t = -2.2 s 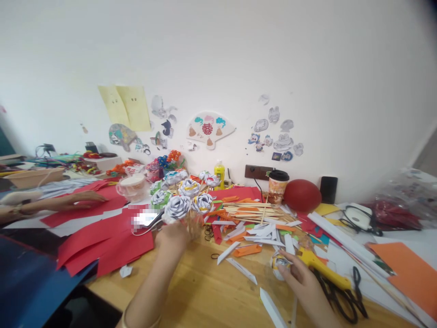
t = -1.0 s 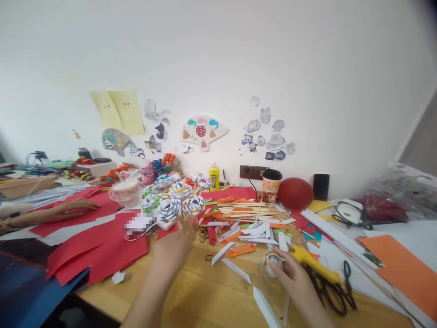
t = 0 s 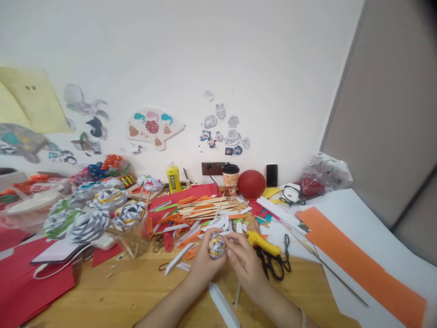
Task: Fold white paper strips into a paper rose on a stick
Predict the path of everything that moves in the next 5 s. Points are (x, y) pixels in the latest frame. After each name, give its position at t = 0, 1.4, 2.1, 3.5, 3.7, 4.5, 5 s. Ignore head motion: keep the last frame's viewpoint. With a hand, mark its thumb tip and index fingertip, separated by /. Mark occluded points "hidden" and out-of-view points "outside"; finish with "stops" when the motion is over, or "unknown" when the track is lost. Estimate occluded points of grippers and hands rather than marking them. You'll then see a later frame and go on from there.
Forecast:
white and yellow paper rose: (217, 245) (225, 252) (227, 252) (218, 255) stops
long wooden skewer: (320, 260) (320, 260) (320, 260) (257, 242) (259, 240) (257, 246) (257, 246)
left hand: (226, 250)/(223, 233) (231, 263)/(233, 238) (228, 247)/(233, 239) (218, 243)/(219, 249) (219, 244)/(221, 249) (215, 253)/(223, 250) (214, 254)/(221, 254)
right hand: (230, 249)/(220, 237) (233, 246)/(232, 244) (233, 244)/(232, 249) (234, 242)/(237, 242) (235, 240)/(238, 243) (232, 244)/(237, 247) (232, 244)/(237, 248)

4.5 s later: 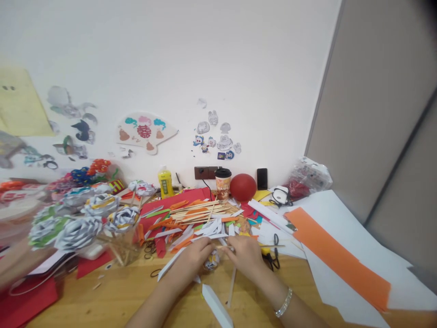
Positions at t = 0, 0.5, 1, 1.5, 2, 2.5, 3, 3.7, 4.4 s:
white and yellow paper rose: (212, 260) (212, 260) (212, 261) (212, 261) (211, 250) (213, 252) (213, 252) (216, 236) (217, 241)
long wooden skewer: (249, 246) (249, 246) (249, 249) (261, 246) (295, 250) stops
left hand: (208, 256)/(216, 253) (207, 257)/(215, 256) (207, 254)/(212, 258) (208, 251)/(211, 256) (207, 243)/(212, 245) (206, 246)/(214, 245) (209, 243)/(213, 245) (215, 241)/(215, 226) (211, 238)/(217, 227)
right hand: (225, 247)/(230, 249) (225, 247)/(230, 250) (223, 248)/(229, 250) (236, 237)/(239, 239) (227, 249)/(225, 232) (212, 262)/(209, 237) (214, 261)/(210, 236) (221, 250)/(220, 229) (219, 249)/(217, 232)

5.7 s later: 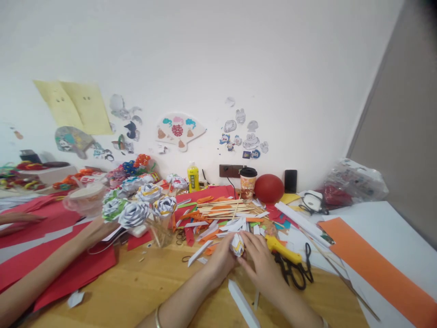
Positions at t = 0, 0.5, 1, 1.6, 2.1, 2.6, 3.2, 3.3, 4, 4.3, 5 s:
long wooden skewer: (336, 270) (336, 270) (336, 270) (336, 270) (336, 270) (336, 270) (336, 270) (336, 270) (336, 270) (331, 262) (289, 248)
right hand: (243, 255)/(237, 233) (241, 256)/(238, 236) (242, 259)/(239, 237) (242, 259)/(240, 237) (242, 259)/(240, 237) (241, 261)/(238, 238) (245, 257)/(239, 234) (247, 254)/(239, 235) (247, 253)/(238, 237) (293, 227)/(291, 223) (253, 240)/(250, 243)

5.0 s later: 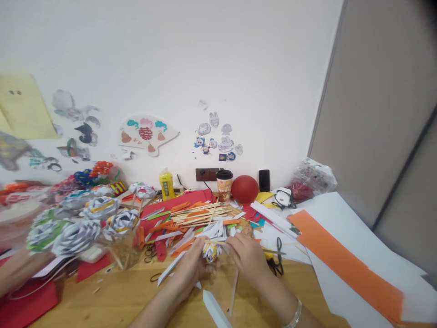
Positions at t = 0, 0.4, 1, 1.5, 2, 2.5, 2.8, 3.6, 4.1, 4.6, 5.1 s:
white and yellow paper rose: (211, 251) (213, 254) (216, 264) (215, 273) stops
long wooden skewer: (263, 248) (250, 247) (254, 251) (260, 267) (258, 270) (258, 270) (257, 270) (258, 271) (258, 271) (258, 273) (259, 267)
left hand: (209, 238)/(213, 241) (213, 239)/(213, 244) (213, 247)/(213, 254) (219, 257)/(220, 262) (216, 264)/(220, 267) (214, 266)/(219, 270) (214, 269)/(221, 270) (217, 265)/(222, 271) (214, 267)/(217, 271) (213, 268)/(218, 269) (214, 263)/(216, 267)
right hand: (228, 246)/(225, 249) (232, 245)/(229, 247) (222, 254)/(231, 255) (224, 258)/(229, 263) (223, 261)/(229, 271) (224, 259)/(226, 269) (224, 261)/(224, 266) (222, 263)/(222, 265) (223, 263)/(224, 265) (222, 261)/(222, 267) (224, 260)/(227, 265)

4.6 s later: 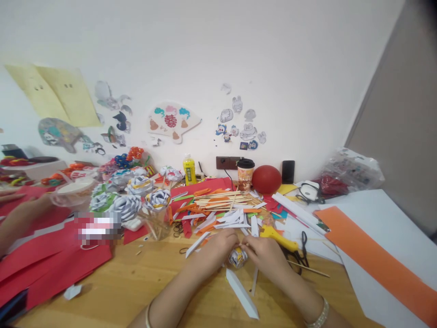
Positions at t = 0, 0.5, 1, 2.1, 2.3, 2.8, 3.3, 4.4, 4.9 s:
white and yellow paper rose: (238, 257) (238, 256) (238, 255) (240, 241) (240, 239) (242, 238) (243, 230) (236, 241) (236, 238)
long wooden skewer: (283, 260) (284, 255) (350, 259) (349, 268) stops
left hand: (235, 248)/(240, 250) (236, 245)/(238, 249) (233, 247)/(238, 249) (236, 245)/(244, 233) (237, 243)/(244, 231) (234, 237)/(243, 228) (233, 228)/(235, 230) (228, 234)/(231, 239) (230, 231)/(232, 234)
right hand: (244, 243)/(244, 249) (246, 243)/(248, 248) (306, 221)/(302, 224) (242, 234)/(233, 228) (243, 234)/(233, 228) (245, 233)/(235, 226) (251, 229)/(242, 221) (244, 247)/(238, 236) (249, 237)/(244, 223)

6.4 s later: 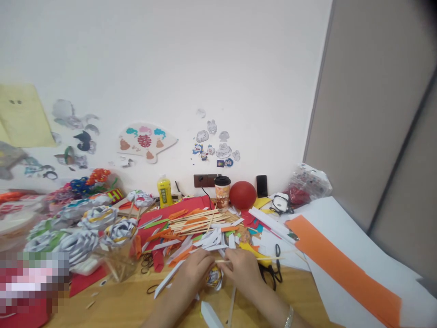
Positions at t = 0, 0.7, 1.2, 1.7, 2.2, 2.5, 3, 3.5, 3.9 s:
white and yellow paper rose: (214, 277) (215, 282) (216, 278) (213, 280) (215, 278) (215, 276) (215, 278) (214, 273) (217, 268)
long wooden skewer: (249, 260) (252, 260) (253, 261) (252, 261) (252, 260) (261, 257) (263, 256) (262, 260) (259, 261)
left hand: (211, 262)/(214, 268) (210, 268)/(217, 271) (208, 266)/(218, 268) (205, 271)/(218, 267) (209, 265)/(214, 272) (210, 266)/(215, 270) (210, 266)/(215, 268) (211, 262)/(215, 260) (214, 278)/(220, 251)
right hand: (221, 263)/(226, 262) (221, 264)/(227, 263) (221, 260)/(227, 266) (220, 260)/(226, 267) (225, 258)/(228, 266) (232, 249)/(235, 256) (236, 243)/(238, 248) (234, 248)/(235, 252) (232, 251)/(232, 256)

